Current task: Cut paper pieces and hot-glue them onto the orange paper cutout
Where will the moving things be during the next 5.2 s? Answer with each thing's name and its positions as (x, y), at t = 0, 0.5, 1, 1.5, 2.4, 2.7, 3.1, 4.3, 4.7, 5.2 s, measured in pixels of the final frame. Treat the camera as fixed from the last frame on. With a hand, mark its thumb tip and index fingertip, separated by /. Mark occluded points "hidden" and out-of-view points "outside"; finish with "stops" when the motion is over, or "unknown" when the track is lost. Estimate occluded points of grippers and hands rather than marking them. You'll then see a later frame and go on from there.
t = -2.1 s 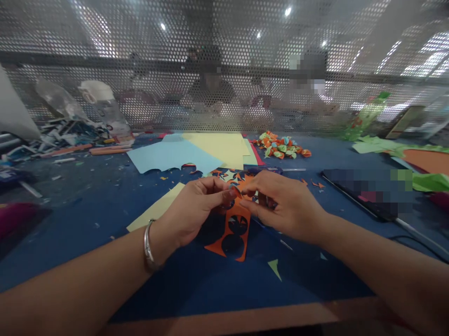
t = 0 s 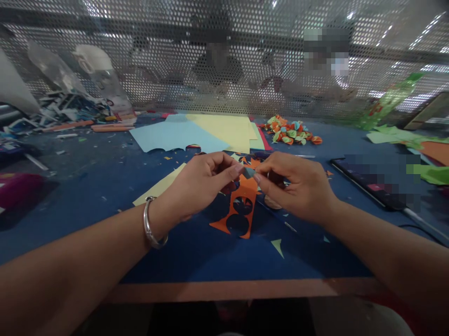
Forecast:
small light blue paper piece: (248, 173) (244, 174) (243, 175) (245, 177) (248, 179) (248, 181) (248, 184) (247, 178) (246, 179) (246, 182)
left hand: (248, 167)/(243, 177) (248, 164)/(238, 171) (248, 165)/(238, 161) (247, 168)/(239, 161) (249, 181)/(243, 170) (252, 185)/(244, 175) (257, 186)/(244, 174) (251, 180)/(248, 175) (249, 174)/(247, 172) (249, 181)/(244, 170)
right hand: (258, 176)/(259, 184) (253, 182)/(249, 182) (250, 182)/(248, 182) (253, 180)/(249, 184) (256, 178)/(252, 182) (255, 181)/(250, 179) (255, 182)/(252, 183) (256, 184)/(246, 185) (255, 185)/(247, 188) (254, 188)/(245, 192)

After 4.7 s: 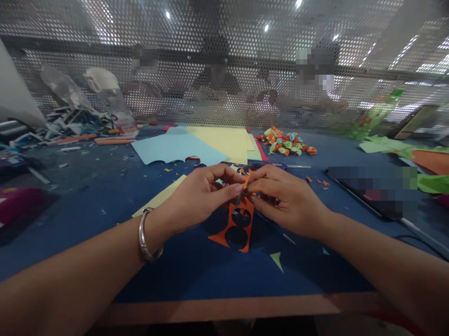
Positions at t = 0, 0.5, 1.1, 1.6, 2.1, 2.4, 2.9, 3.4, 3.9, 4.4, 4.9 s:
small light blue paper piece: (243, 191) (244, 194) (237, 196) (234, 185) (231, 182) (232, 182) (233, 182) (230, 178) (231, 179) (228, 176) (227, 179)
dark blue hot glue gun: (272, 165) (272, 165) (272, 165) (272, 165) (272, 165) (272, 165) (278, 171) (284, 145) (307, 128) (284, 147) (273, 166)
left hand: (247, 186)/(244, 185) (247, 193)/(242, 182) (233, 195)/(238, 181) (234, 185)/(228, 174) (229, 180)/(225, 171) (229, 180)/(225, 171) (232, 180)/(227, 172) (229, 176)/(224, 168) (230, 179)/(224, 171) (225, 176)/(220, 166) (224, 177)/(221, 172)
right hand: (253, 197)/(245, 200) (252, 200)/(243, 204) (250, 203)/(240, 204) (261, 185)/(257, 181) (273, 181)/(287, 186) (289, 174)/(302, 180) (282, 180)/(294, 182) (294, 153)/(302, 155) (301, 143)/(308, 147) (280, 165)/(288, 179) (266, 184)/(284, 197)

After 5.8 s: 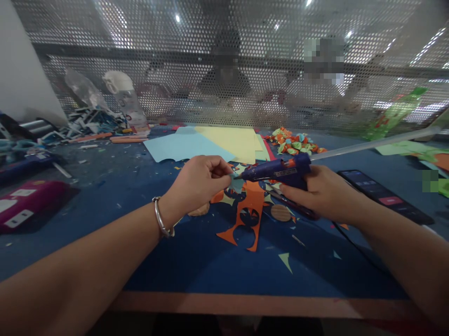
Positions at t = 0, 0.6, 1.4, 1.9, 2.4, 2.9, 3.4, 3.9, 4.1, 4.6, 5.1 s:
small light blue paper piece: (236, 185) (236, 186) (236, 184) (240, 171) (244, 175) (252, 183) (253, 189) (253, 193) (251, 192) hidden hidden
dark blue hot glue gun: (284, 170) (283, 171) (288, 162) (291, 157) (283, 170) stops
left hand: (232, 179)/(230, 180) (230, 182)/(231, 183) (232, 180)/(232, 181) (234, 172)/(232, 170) (242, 174)/(236, 177) (252, 185)/(242, 188) (256, 191)/(247, 191) (253, 191)/(248, 194) (251, 190)/(246, 194) (242, 188)/(236, 193) (240, 197)/(237, 204)
right hand: (279, 185)/(292, 197) (281, 186)/(300, 197) (284, 180)/(293, 186) (282, 166)/(299, 177) (284, 169)/(299, 177) (259, 192)/(261, 196) (260, 193)/(259, 197) (258, 193)/(258, 202) (257, 195)/(256, 200) (271, 180)/(271, 186) (272, 185)/(275, 190)

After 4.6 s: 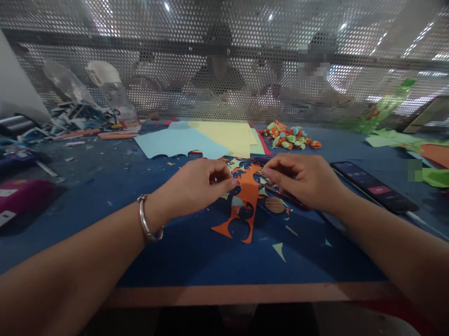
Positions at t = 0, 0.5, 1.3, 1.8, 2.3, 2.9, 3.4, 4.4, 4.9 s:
small yellow paper sheet: (165, 190) (165, 190) (168, 202) (172, 180) (180, 173) (232, 216) (228, 216) (217, 211) (217, 212)
dark red-handled scissors: (288, 198) (288, 198) hidden hidden hidden (275, 197) (274, 176) (265, 177) (267, 179)
left hand: (236, 181)/(230, 187) (234, 190)/(231, 198) (199, 183)/(186, 173) (192, 156)/(186, 158) (204, 141)/(196, 144) (261, 184)/(260, 187) (258, 180)/(252, 188) (251, 178)/(248, 179) (254, 184)/(249, 184)
right hand: (264, 173)/(265, 179) (266, 177)/(269, 183) (270, 191)/(274, 195) (273, 192)/(280, 196) (284, 192)/(291, 195) (265, 188)/(272, 190) (258, 179)/(257, 175) (260, 178)/(260, 189) (257, 183)/(262, 194)

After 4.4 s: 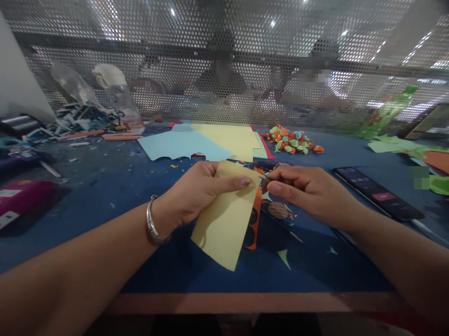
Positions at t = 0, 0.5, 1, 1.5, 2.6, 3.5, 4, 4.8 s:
small yellow paper sheet: (227, 217) (227, 219) (228, 218) (229, 220) (232, 228) (235, 233) stops
dark red-handled scissors: (271, 182) (272, 184) (272, 184) (272, 185) (272, 187) (272, 188) stops
left hand: (257, 182)/(253, 183) (259, 189)/(254, 189) (259, 189)/(254, 192) (261, 189)/(254, 194) (263, 195)/(258, 201) (270, 196)/(259, 204) (266, 195)/(262, 204) (269, 198)/(262, 209)
right hand: (266, 183)/(265, 194) (263, 188)/(266, 199) (262, 191)/(267, 200) (262, 191)/(269, 202) (261, 194)/(273, 206) (260, 194)/(279, 210) (259, 198)/(276, 209) (261, 197)/(280, 212)

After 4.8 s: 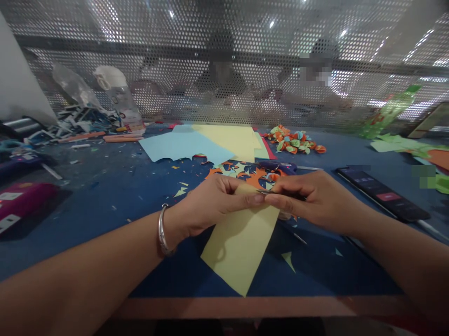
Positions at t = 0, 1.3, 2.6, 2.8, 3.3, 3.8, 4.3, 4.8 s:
small yellow paper sheet: (241, 239) (247, 240) (248, 246) (248, 246) (247, 247) (246, 250) (252, 250) (253, 252)
left hand: (274, 200)/(266, 211) (267, 199)/(267, 209) (270, 204)/(261, 220) (268, 204)/(262, 220) (273, 206)/(261, 221) (274, 208)/(256, 226) (266, 209)/(252, 229) (268, 207)/(256, 228)

